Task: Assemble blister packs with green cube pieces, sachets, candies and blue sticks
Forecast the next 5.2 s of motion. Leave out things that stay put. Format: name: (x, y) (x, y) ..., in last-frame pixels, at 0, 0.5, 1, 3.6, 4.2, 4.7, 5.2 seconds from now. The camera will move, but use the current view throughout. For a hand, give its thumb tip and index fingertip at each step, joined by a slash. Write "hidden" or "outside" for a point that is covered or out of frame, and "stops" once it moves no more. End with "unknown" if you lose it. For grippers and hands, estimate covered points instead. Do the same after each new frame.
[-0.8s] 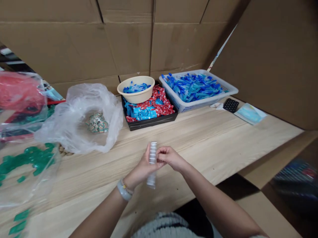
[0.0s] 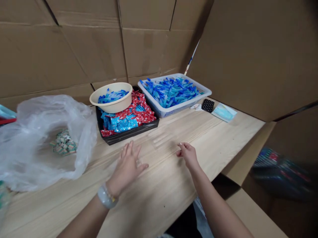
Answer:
thin stack of clear blister trays: (127, 162) (125, 181) (121, 190) hidden hidden hidden hidden
left hand: (143, 165)/(137, 146) (132, 183)/(129, 158) (124, 188)/(123, 163) unknown
right hand: (179, 144)/(178, 144) (132, 174)/(135, 174) (138, 183)/(143, 184) (86, 220)/(85, 211) unknown

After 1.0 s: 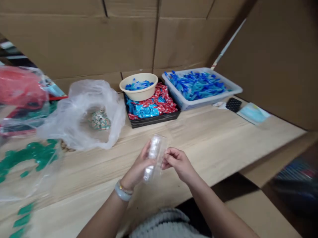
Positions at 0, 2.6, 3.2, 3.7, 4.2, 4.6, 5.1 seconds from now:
thick stack of clear blister trays: outside outside outside outside (75, 188) (147, 173) (150, 168)
left hand: (154, 159)/(150, 142) outside outside outside (68, 209)/(67, 187) (154, 178)/(149, 149) (156, 175)/(150, 144)
right hand: (167, 156)/(169, 159) (123, 175)/(121, 171) unknown

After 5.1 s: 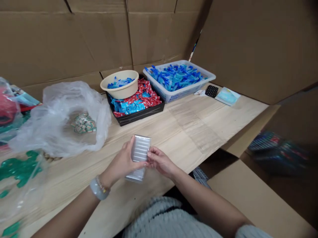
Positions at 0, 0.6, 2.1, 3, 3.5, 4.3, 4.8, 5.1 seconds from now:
thick stack of clear blister trays: (139, 157) (124, 151) (124, 155) (133, 153) (119, 159) (107, 170) (90, 186) (85, 188)
clear blister tray: hidden (169, 126) (163, 124) stops
clear blister tray: hidden hidden hidden (181, 162) (186, 157) (183, 160) stops
left hand: (144, 163)/(136, 135) (131, 148)/(123, 130) (136, 155)/(126, 134) (145, 148)/(134, 131) (132, 151)/(121, 135) (123, 164)/(113, 143) (101, 175)/(91, 156) (105, 180)/(92, 156)
right hand: (148, 152)/(150, 154) (177, 132)/(179, 134) (137, 151)/(140, 151) (194, 169)/(196, 171) (171, 163)/(170, 151) (117, 159)/(119, 160) (145, 143)/(147, 145) (95, 177)/(102, 173)

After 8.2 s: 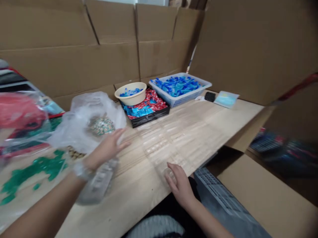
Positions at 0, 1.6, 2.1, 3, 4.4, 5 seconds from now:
thick stack of clear blister trays: (98, 182) outside outside hidden hidden hidden
left hand: (132, 146)/(129, 132) outside outside (98, 119)/(101, 121) (144, 105)/(144, 102) (168, 118)/(169, 114)
right hand: (164, 174)/(163, 163) (136, 182)/(139, 186) (117, 185)/(113, 180) (139, 111)/(137, 112) (152, 100)/(150, 99) (181, 104)/(181, 103)

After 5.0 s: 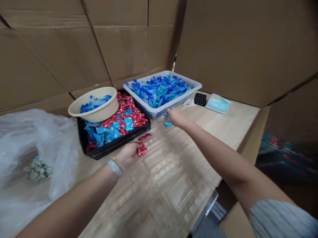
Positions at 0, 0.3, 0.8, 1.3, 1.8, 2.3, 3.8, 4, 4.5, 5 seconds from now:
red sachet: (142, 151) (113, 153) (119, 156) (114, 159) stops
blue sachet: hidden hidden hidden hidden hidden hidden (155, 153) (162, 158) (184, 183) (184, 194)
blue sachet: hidden hidden hidden hidden hidden hidden (128, 177) (115, 224) outside (150, 235)
blue sachet: hidden hidden hidden hidden hidden hidden (120, 165) (103, 206) (89, 235) (59, 235)
left hand: (144, 145)/(146, 139) (112, 153)/(116, 148) (115, 172)/(118, 159) (114, 136)/(110, 127) (112, 132)/(113, 131) (113, 130)/(114, 128) (122, 175)/(121, 166) (106, 218)/(106, 205) outside outside
right hand: (164, 120)/(164, 117) (142, 140)/(144, 138) (121, 206)/(116, 190) (120, 130)/(119, 119) (126, 115)/(127, 115) (112, 122)/(116, 123) (161, 154)/(163, 151) (161, 153)/(163, 153) (195, 186)/(194, 184) outside

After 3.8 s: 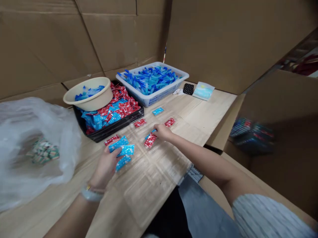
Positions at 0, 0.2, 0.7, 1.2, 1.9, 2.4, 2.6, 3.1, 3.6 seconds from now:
blue sachet: (149, 135) (155, 139) (173, 154) (172, 162) (172, 162) (172, 162) (172, 162) (172, 162) hidden
blue sachet: (127, 150) (119, 182) (107, 206) (146, 186) (135, 193) stops
blue sachet: (118, 144) (107, 175) (97, 195) (72, 197) (88, 188) (97, 184) (102, 182) (96, 191) (96, 191)
red sachet: hidden hidden hidden hidden hidden (186, 142) (177, 146) (149, 162) (82, 199)
left hand: (122, 147)/(120, 141) (112, 175)/(110, 168) (96, 208)/(94, 204) (62, 217)/(62, 206) (78, 207)/(80, 193) (103, 204)/(101, 185) (105, 209)/(101, 188) outside outside/(12, 176)
right hand: (154, 133)/(155, 132) (153, 132)/(156, 133) (179, 151)/(179, 151) (145, 193)/(147, 193) (160, 155)/(159, 150) (193, 132)/(193, 130) unknown

